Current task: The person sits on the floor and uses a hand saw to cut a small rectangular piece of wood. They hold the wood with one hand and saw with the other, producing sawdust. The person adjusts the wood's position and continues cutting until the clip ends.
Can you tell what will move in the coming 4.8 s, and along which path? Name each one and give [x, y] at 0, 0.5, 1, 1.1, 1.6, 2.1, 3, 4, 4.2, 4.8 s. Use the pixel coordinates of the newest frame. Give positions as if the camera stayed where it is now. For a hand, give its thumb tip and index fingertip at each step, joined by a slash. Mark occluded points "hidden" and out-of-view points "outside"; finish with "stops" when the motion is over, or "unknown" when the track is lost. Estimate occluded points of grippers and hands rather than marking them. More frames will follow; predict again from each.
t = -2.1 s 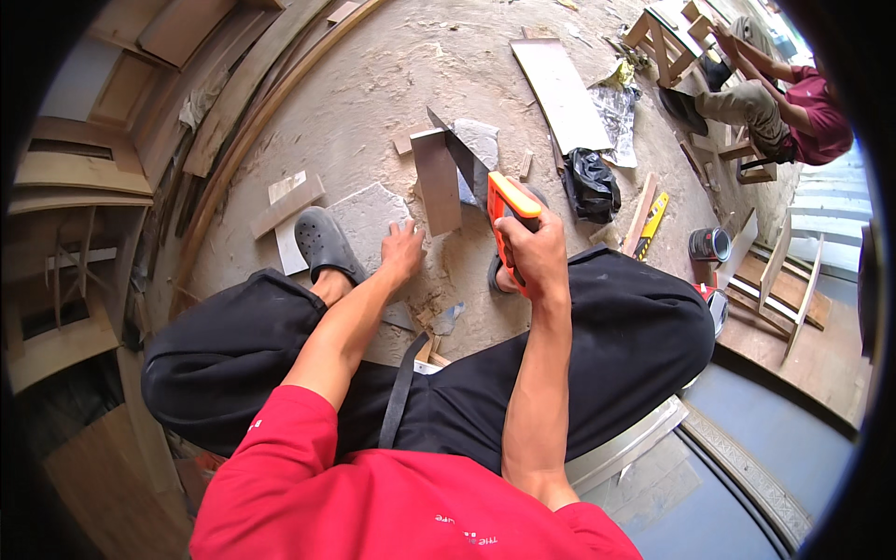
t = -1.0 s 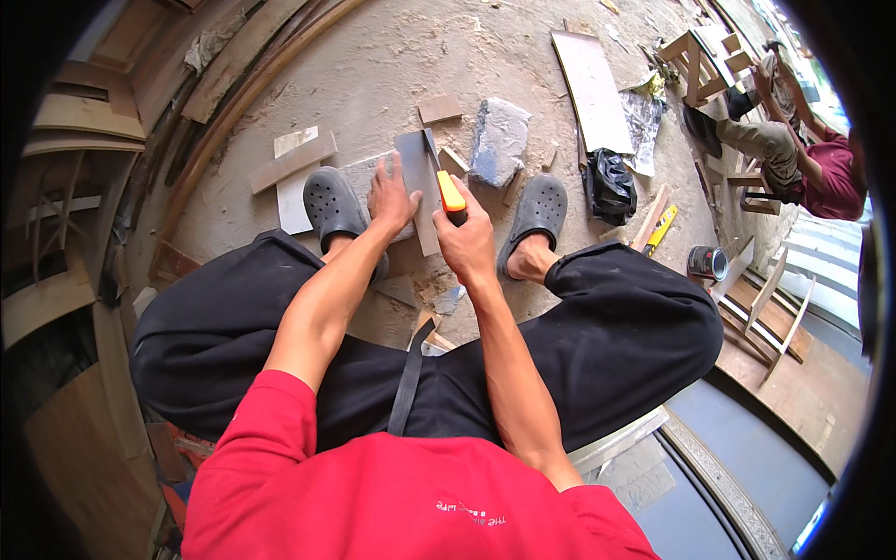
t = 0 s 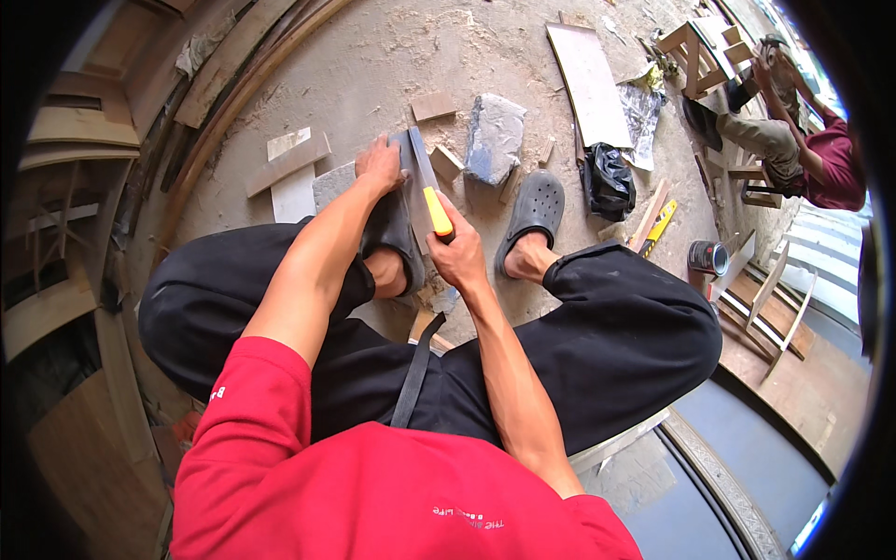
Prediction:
hand saw with orange handle: [428, 188] [423, 182] [423, 184] [421, 180] [417, 177] [432, 199] [443, 224] [427, 202] [442, 227] [449, 245]
rectangular brown wood piece: [414, 193] [413, 191] [410, 193] [409, 190] [411, 165] [422, 163] [426, 175] stops
left hand: [406, 176]/[396, 143] [401, 171]/[391, 138] [401, 163]/[386, 136] [400, 152]/[386, 135] [374, 132]/[375, 149] [374, 134]/[373, 155] [372, 136]/[365, 156] [369, 135]/[365, 156] stops
right hand: [433, 231]/[440, 192] [430, 226]/[437, 188] [430, 226]/[435, 189] [430, 223]/[435, 186] [423, 224]/[431, 188] [445, 262]/[449, 211] [454, 279]/[458, 230] [450, 270]/[450, 231] [459, 284]/[461, 245] [472, 304]/[470, 272]

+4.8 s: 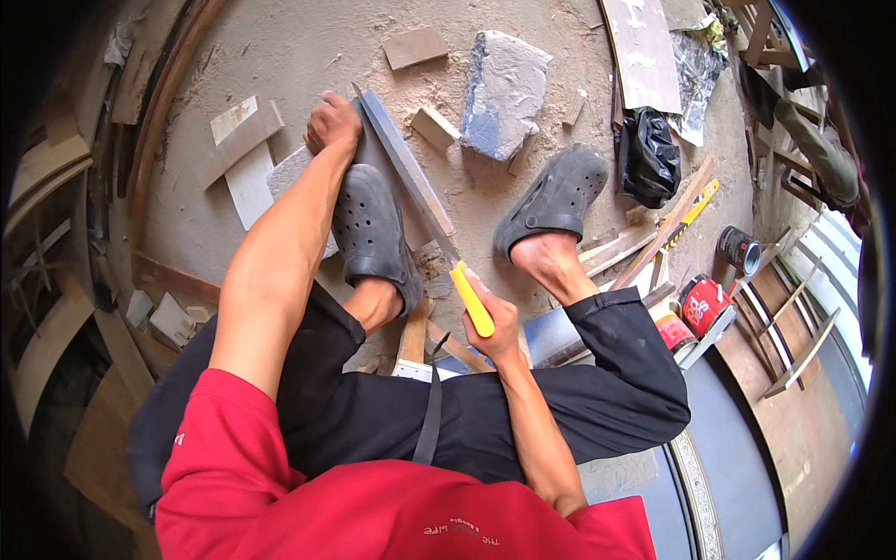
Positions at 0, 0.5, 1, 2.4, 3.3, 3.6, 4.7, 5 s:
hand saw with orange handle: [444, 241] [446, 249] [444, 249] [454, 265] [439, 230] [437, 235] [419, 201] [419, 199]
right hand: [470, 314]/[469, 280] [472, 314]/[473, 281] [463, 312]/[467, 282] [483, 326]/[482, 294] [467, 297]/[467, 260] [468, 305]/[469, 272] [454, 270]/[451, 233] [451, 271]/[450, 236]

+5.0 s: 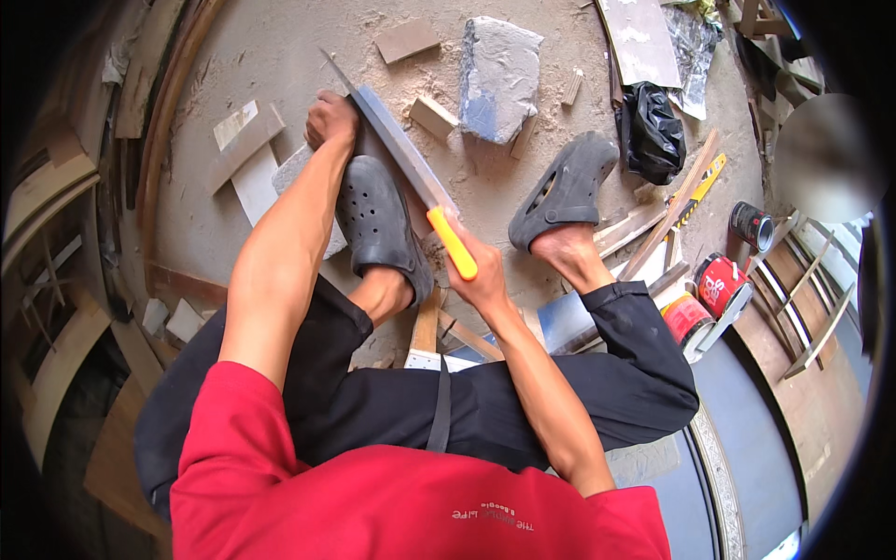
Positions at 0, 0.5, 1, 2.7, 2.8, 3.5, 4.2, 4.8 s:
hand saw with orange handle: [421, 192] [436, 210] [453, 230] [447, 253] [449, 253] [451, 253] [413, 251] [408, 252]
rectangular brown wood piece: [400, 162] [391, 171] [343, 194] [377, 236] [375, 237] [375, 227] [338, 326] [340, 258]
left hand: [319, 97]/[329, 119] [325, 93]/[333, 114] [331, 88]/[345, 107] [350, 93]/[332, 91] [350, 98]/[331, 91] [470, 232]/[453, 172] [374, 152]/[370, 133] [365, 109]/[360, 91]
right hand: [458, 262]/[455, 227] [466, 270]/[463, 234] [486, 297]/[483, 252] [480, 330]/[492, 294] [480, 325]/[493, 290] [475, 284]/[490, 254] [425, 302]/[450, 267] [426, 319]/[455, 278]

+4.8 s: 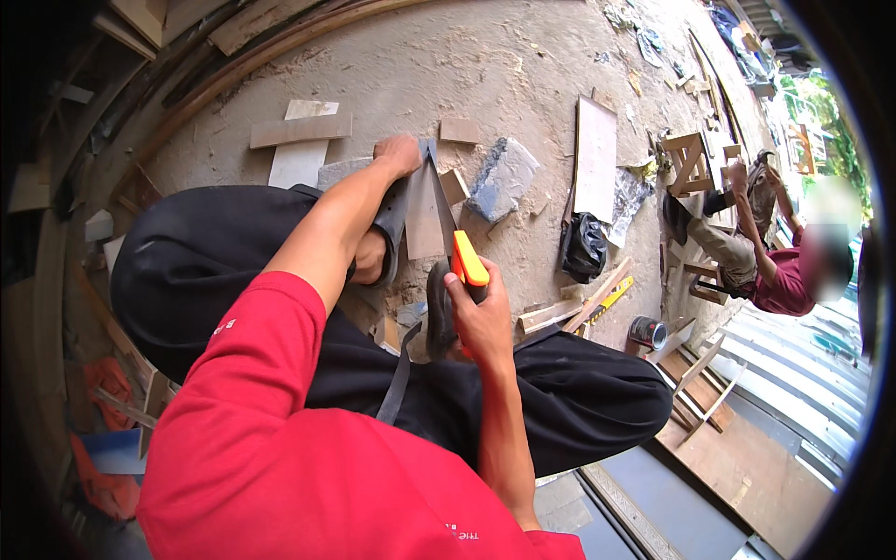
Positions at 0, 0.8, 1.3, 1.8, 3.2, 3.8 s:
hand saw with orange handle: [452, 231] [464, 210] [457, 200] [446, 172] [448, 198] [444, 199]
rectangular brown wood piece: [423, 207] [429, 172] [437, 168] [450, 164] [462, 189] [457, 213]
left hand: [412, 156]/[410, 144] [411, 124]/[403, 143] [407, 122]/[399, 141] [399, 123]/[390, 139] [411, 115]/[395, 150] [435, 183]/[416, 170]
right hand: [450, 276]/[467, 264] [470, 269]/[489, 233] [456, 248]/[479, 209] [434, 224]/[463, 192] [432, 254]/[456, 219] [428, 249]/[453, 216]

